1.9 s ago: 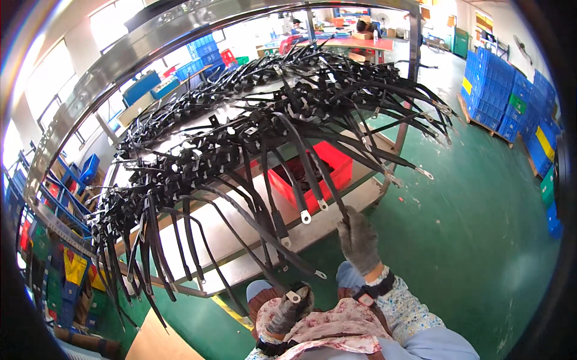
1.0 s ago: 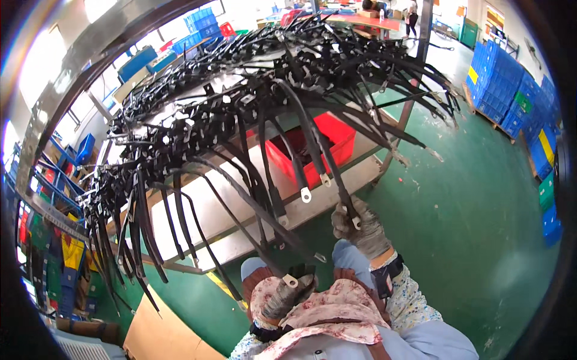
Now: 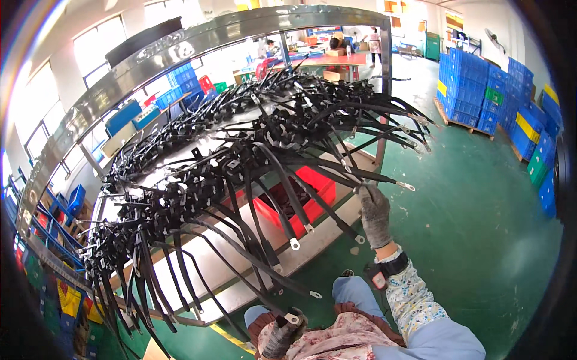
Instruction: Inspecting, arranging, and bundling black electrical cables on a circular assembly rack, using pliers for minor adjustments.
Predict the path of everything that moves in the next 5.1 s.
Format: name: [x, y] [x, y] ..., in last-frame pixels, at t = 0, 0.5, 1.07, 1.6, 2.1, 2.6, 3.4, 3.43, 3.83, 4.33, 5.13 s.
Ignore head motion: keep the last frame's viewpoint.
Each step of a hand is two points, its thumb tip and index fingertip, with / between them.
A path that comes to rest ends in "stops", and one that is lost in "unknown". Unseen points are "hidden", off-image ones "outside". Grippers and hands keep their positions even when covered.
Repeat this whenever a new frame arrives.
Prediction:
bunch of black sleeves: [295, 321] [294, 323] [296, 323] [293, 325] [301, 315] [302, 311] [300, 319] stops
black cable with ring lug: [335, 177] [337, 179] [318, 184] [319, 196] [334, 188] [334, 188] [339, 191] stops
left hand: [298, 321]/[300, 316] [293, 322]/[293, 322] [295, 321]/[297, 324] [297, 329]/[296, 324] [309, 317]/[311, 311] [311, 306]/[319, 303] [305, 313]/[308, 315] stops
right hand: [362, 193]/[359, 190] [386, 206]/[386, 200] [349, 219]/[353, 211] [345, 209]/[336, 224] [345, 248]/[342, 255] [313, 316]/[315, 302] [387, 212]/[377, 220] [388, 212]/[377, 219] [390, 211]/[377, 219] [381, 209]/[374, 215] [384, 198]/[376, 209]

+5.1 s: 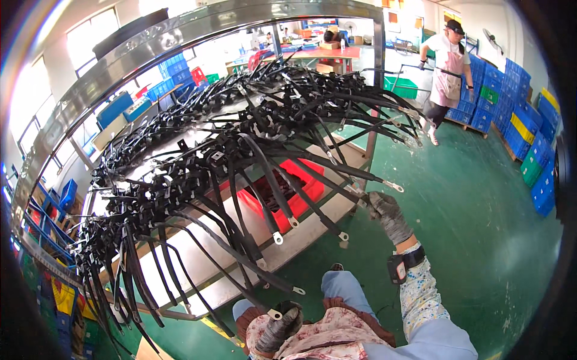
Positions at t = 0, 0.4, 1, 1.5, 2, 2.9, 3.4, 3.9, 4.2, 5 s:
black cable with ring lug: [328, 182] [323, 175] [317, 175] [318, 176] [318, 176] [317, 174] [313, 177] [328, 181] stops
left hand: [295, 313]/[297, 310] [295, 313]/[297, 309] [292, 311]/[294, 307] [298, 315]/[298, 309] [296, 315]/[298, 310] [292, 309]/[299, 307] [294, 308]/[305, 308] [286, 304]/[303, 303] [300, 309]/[303, 305] [293, 308]/[299, 309]
right hand: [375, 193]/[367, 204] [349, 200]/[346, 198] [343, 205]/[343, 200] [337, 206]/[342, 200] [340, 206]/[340, 205] [345, 187]/[340, 198] [350, 186]/[340, 186] [304, 317]/[302, 302] [307, 310]/[308, 301] [404, 207]/[402, 201]

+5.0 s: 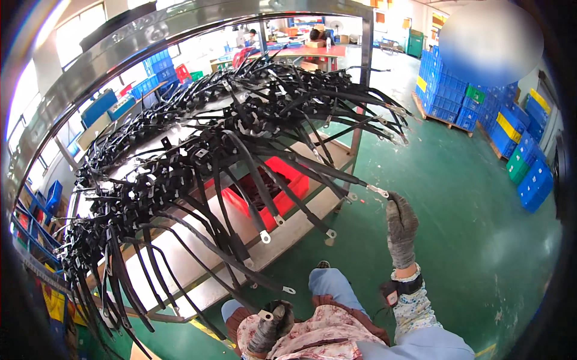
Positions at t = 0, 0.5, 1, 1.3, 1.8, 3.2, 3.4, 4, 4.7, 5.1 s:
bunch of black sleeves: [280, 313] [286, 313] [288, 315] [283, 317] [277, 325] [275, 291] [319, 282] [347, 280] [351, 246] [359, 226]
black cable with long ring lug: [332, 173] [317, 173] [323, 177] [323, 182] [322, 188] hidden hidden hidden hidden hidden
left hand: [284, 307]/[290, 308] [289, 308]/[296, 308] [289, 312]/[293, 308] [280, 314]/[285, 309] [281, 322]/[285, 318] [291, 274]/[296, 275] [320, 270]/[322, 270] [345, 260]/[345, 258] [342, 239]/[340, 239] [359, 219]/[363, 223]
right hand: [393, 203]/[391, 197] [360, 215]/[362, 207] [346, 212]/[348, 199] [349, 218]/[350, 216] [351, 204]/[344, 220] [337, 268]/[336, 269] [345, 268]/[343, 268] [353, 267]/[349, 266] [357, 253]/[352, 254] [359, 231]/[351, 225]

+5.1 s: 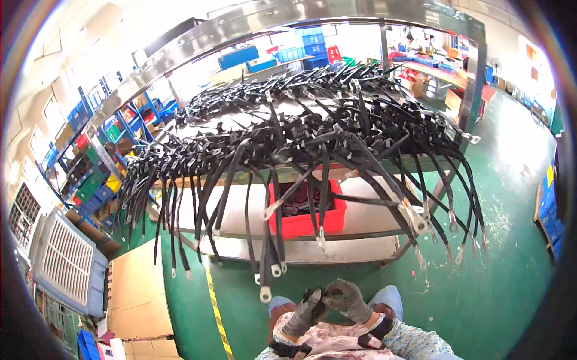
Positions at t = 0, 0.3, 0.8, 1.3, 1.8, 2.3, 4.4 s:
bunch of black sleeves: [315, 298] [305, 308] [301, 315] [305, 315] [301, 317] [305, 320] [293, 306]
thin black cable with ring lug: [312, 203] [312, 203] [312, 203] [311, 206] [296, 210] [305, 210] [305, 210]
short black sleeve: hidden hidden [326, 260] [320, 254] [293, 251] [308, 237] [309, 234]
left hand: [319, 293]/[324, 300] [302, 302]/[312, 305] [305, 314]/[307, 313] [307, 311]/[311, 315] [305, 313]/[310, 315] [312, 325]/[311, 316] [291, 300]/[305, 298]
right hand: [326, 302]/[327, 291] [315, 307]/[318, 300] [335, 261]/[322, 263] [328, 257]/[317, 257] [300, 253]/[292, 255] [311, 244]/[303, 246] [302, 305]/[306, 299]

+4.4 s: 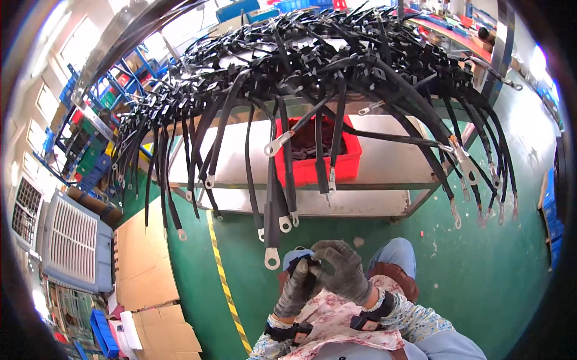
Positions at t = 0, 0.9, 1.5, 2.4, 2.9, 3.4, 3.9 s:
bunch of black sleeves: [305, 267] [305, 271] [308, 278] [309, 280] [310, 280] stops
black cable with ring lug: [338, 128] [337, 132] [342, 128] [337, 132] [358, 127] [353, 120] [353, 133]
left hand: [302, 260]/[317, 257] [304, 268]/[313, 267] [309, 273]/[315, 271] [312, 274]/[318, 276] [313, 276]/[316, 273] [318, 275]/[317, 269] [313, 272]/[315, 271]
right hand: [315, 266]/[320, 260] [344, 212]/[340, 203] [351, 194]/[341, 198] [343, 202]/[332, 202] [380, 188]/[371, 193] [373, 171]/[361, 168] [372, 162]/[353, 171]

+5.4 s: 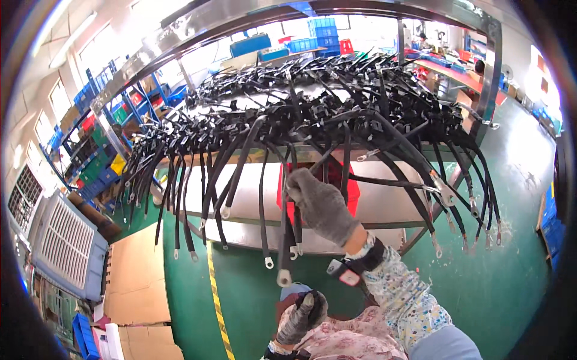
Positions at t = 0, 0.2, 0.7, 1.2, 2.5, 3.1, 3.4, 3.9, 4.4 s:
bunch of black sleeves: [308, 303] [300, 308] [309, 307] [306, 312] [331, 286] [332, 276] [334, 284] [339, 277] [341, 277]
black cable with ring lug: [346, 166] [357, 170] [350, 174] [350, 179] stops
black cable with silver lug: [317, 165] [325, 169] [342, 179] [342, 179] [351, 169] [344, 174] stops
short black sleeve: hidden hidden hidden hidden hidden hidden hidden [352, 266] [391, 253]
left hand: [305, 296]/[314, 295] [301, 303]/[308, 304] [312, 304]/[316, 303] [303, 307]/[313, 309] [326, 272]/[338, 286] [318, 267]/[345, 274] [331, 278]/[343, 278] [334, 267]/[351, 273] [340, 268]/[351, 276]
right hand: [297, 193]/[300, 186] [369, 212]/[369, 209] [348, 228]/[349, 226] [340, 235]/[331, 240] [357, 206]/[348, 214] [337, 257]/[340, 244] [336, 277]/[341, 268] [354, 265]/[356, 260] [400, 241]/[399, 228]

